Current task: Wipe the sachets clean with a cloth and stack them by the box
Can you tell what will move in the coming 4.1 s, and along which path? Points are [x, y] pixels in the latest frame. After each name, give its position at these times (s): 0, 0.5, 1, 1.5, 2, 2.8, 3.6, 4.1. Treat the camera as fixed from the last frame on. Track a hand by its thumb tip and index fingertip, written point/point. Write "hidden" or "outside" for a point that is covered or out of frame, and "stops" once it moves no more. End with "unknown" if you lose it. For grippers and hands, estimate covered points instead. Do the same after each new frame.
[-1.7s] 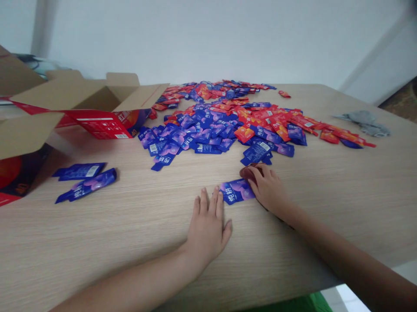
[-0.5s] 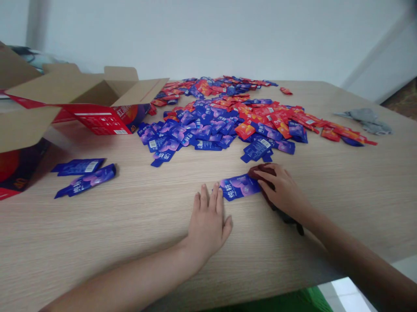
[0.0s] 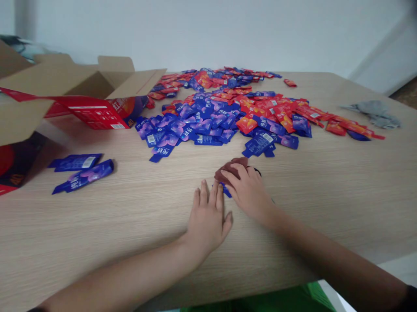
brown wiping cloth: [233, 171] [254, 172] [230, 173] [259, 170] [230, 172] [240, 175] [269, 188] [236, 172]
purple sachet: [227, 190] [236, 184] [226, 192] [238, 183] [227, 191] [229, 188] [237, 183] [229, 188]
right hand: [227, 185]/[222, 173] [252, 177]/[247, 166] [228, 187]/[220, 176] [258, 178]/[250, 167] [230, 186]/[222, 176] [237, 182]/[228, 171] [258, 178]/[251, 169] [234, 186]/[226, 174]

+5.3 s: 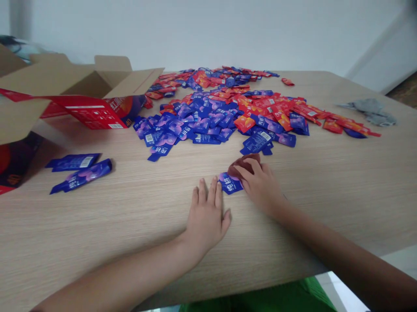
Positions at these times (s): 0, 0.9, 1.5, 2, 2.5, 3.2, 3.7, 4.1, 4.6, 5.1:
brown wiping cloth: [246, 166] [234, 171] [271, 185] [228, 169] [251, 176] [252, 173] [235, 169] [239, 169] [260, 176] [239, 166]
purple sachet: [231, 182] [228, 188] [238, 179] [224, 188] [231, 181] [232, 181] [228, 185] [229, 184] [236, 179] [229, 183]
right hand: [244, 178]/[235, 167] [234, 185]/[224, 174] [261, 174]/[251, 167] [225, 182]/[216, 170] [247, 173]/[239, 159] [248, 178]/[238, 168] [233, 175]/[222, 167] [238, 179]/[228, 170] [250, 167]/[240, 158] [235, 175]/[228, 166]

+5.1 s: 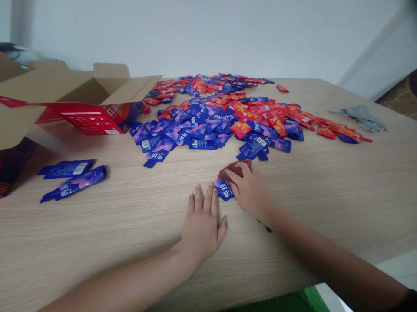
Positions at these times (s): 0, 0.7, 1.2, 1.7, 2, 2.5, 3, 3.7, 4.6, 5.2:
brown wiping cloth: [235, 172] [219, 172] [246, 171] [218, 173] [229, 170] [251, 178] [238, 177] [230, 183] [249, 186] [262, 191]
right hand: [232, 181]/[225, 172] [217, 185]/[210, 176] [245, 177]/[239, 168] [217, 184]/[209, 174] [226, 181]/[220, 170] [244, 170]/[236, 158] [236, 186]/[230, 182] [229, 189]/[222, 185] [243, 184]/[234, 180] [255, 188]/[248, 189]

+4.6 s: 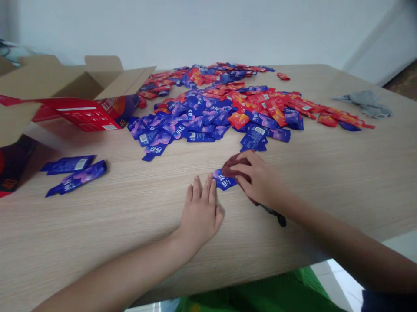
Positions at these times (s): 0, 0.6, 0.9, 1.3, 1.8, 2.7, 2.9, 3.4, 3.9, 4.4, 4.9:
brown wiping cloth: [245, 176] [259, 181] [273, 181] [229, 173] [261, 180] [248, 178] [257, 181] [232, 175] [254, 173] [235, 176] [265, 178]
purple sachet: [225, 179] [229, 175] [232, 175] [223, 185] [231, 175] [226, 177] [229, 176] [222, 184] [231, 175] [224, 182] [233, 174]
right hand: [239, 174]/[231, 171] [252, 179]/[245, 179] [258, 168]/[250, 169] [227, 179]/[219, 178] [253, 172]/[245, 169] [244, 178]/[236, 177] [250, 178]/[242, 177] [229, 173]/[221, 175] [248, 165]/[240, 165] [232, 174]/[224, 176] [255, 167]/[247, 170]

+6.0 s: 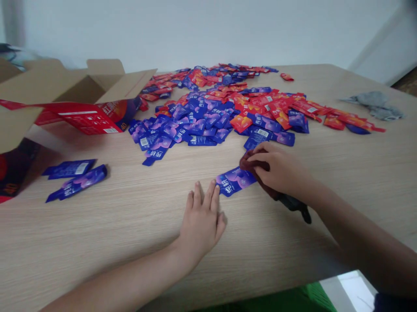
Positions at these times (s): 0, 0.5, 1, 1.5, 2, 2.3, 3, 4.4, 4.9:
brown wiping cloth: [264, 176] [254, 182] [244, 178] [261, 184] [240, 178] [253, 186] [271, 182] [254, 188] [253, 188]
purple sachet: [235, 180] [229, 183] [229, 184] [233, 180] [228, 187] [228, 183] [242, 174] [233, 191] [235, 191]
left hand: [218, 214]/[218, 188] [218, 214]/[218, 187] [219, 214]/[218, 187] [219, 215]/[218, 188] [219, 214]/[218, 188] [219, 216]/[218, 188] [234, 182]/[228, 173] [222, 216]/[225, 195] [223, 221]/[224, 195]
right hand: [253, 167]/[244, 169] [250, 180]/[243, 184] [243, 176]/[234, 178] [254, 177]/[246, 179] [239, 176]/[229, 179] [247, 179]/[240, 183] [265, 167]/[255, 165] [246, 184]/[238, 181] [246, 182]/[238, 176]

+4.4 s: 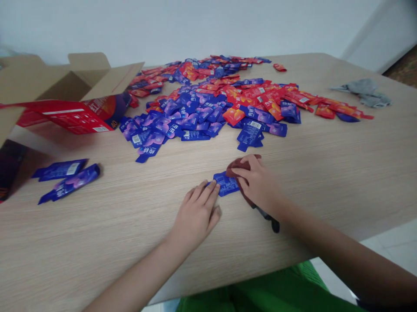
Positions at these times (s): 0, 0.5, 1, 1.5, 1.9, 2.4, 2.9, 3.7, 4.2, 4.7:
brown wiping cloth: [247, 179] [246, 179] [252, 183] [253, 180] [241, 181] [270, 191] [233, 180] [233, 171] [254, 168] [225, 170]
purple sachet: [227, 183] [229, 183] [229, 182] [230, 183] [221, 185] [233, 181] [225, 193] [224, 179] [230, 173] [222, 183]
left hand: [217, 207]/[220, 187] [218, 212]/[219, 187] [216, 210]/[218, 187] [217, 209]/[219, 188] [214, 207]/[219, 188] [214, 208]/[221, 189] [218, 211]/[222, 192] [225, 209]/[220, 184] stops
right hand: [240, 175]/[232, 173] [239, 173]/[231, 168] [246, 181]/[236, 177] [245, 179]/[236, 178] [239, 188]/[231, 189] [259, 180]/[250, 180] [231, 186]/[223, 185] [232, 169]/[223, 166] [248, 163]/[240, 160] [226, 174]/[218, 174]

